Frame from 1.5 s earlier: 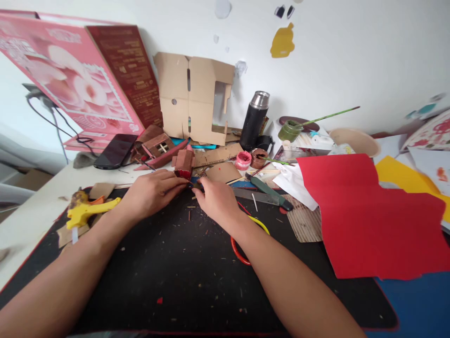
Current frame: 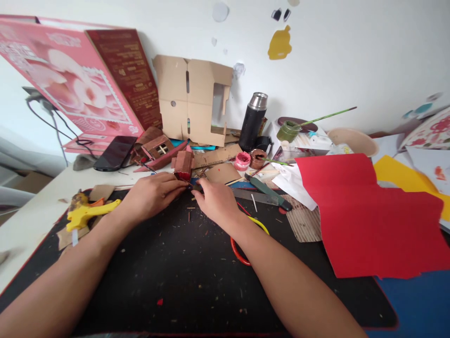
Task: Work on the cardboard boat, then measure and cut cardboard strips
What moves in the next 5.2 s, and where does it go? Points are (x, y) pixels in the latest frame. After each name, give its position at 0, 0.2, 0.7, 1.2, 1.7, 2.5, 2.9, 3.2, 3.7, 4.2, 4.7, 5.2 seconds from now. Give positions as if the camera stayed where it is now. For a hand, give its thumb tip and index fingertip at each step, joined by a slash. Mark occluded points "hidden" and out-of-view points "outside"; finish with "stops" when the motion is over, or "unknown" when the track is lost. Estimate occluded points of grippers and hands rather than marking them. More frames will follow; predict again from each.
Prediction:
left hand: (183, 189)/(190, 188) (183, 189)/(191, 187) (183, 190)/(191, 188) (183, 189)/(191, 188) (182, 190)/(189, 189) (183, 181)/(187, 177) (180, 181)/(185, 178) (180, 181)/(185, 179) (180, 181)/(186, 177) (179, 181)/(183, 179) stops

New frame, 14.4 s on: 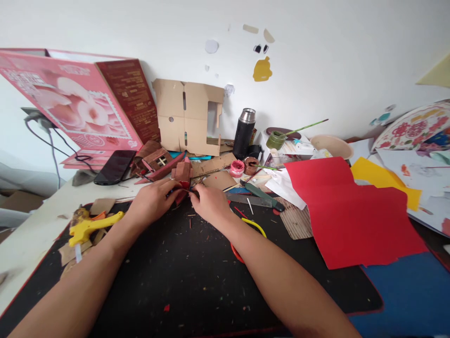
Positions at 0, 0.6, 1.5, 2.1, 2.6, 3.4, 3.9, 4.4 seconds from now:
dark tweezers: (193, 192) (193, 192) (193, 192) (194, 192) (199, 191) (202, 187) stops
right hand: (191, 193)/(194, 192) (191, 193)/(194, 192) (191, 193)/(194, 192) (191, 194)/(194, 191) (194, 189)/(194, 188) (197, 186)/(196, 188) stops

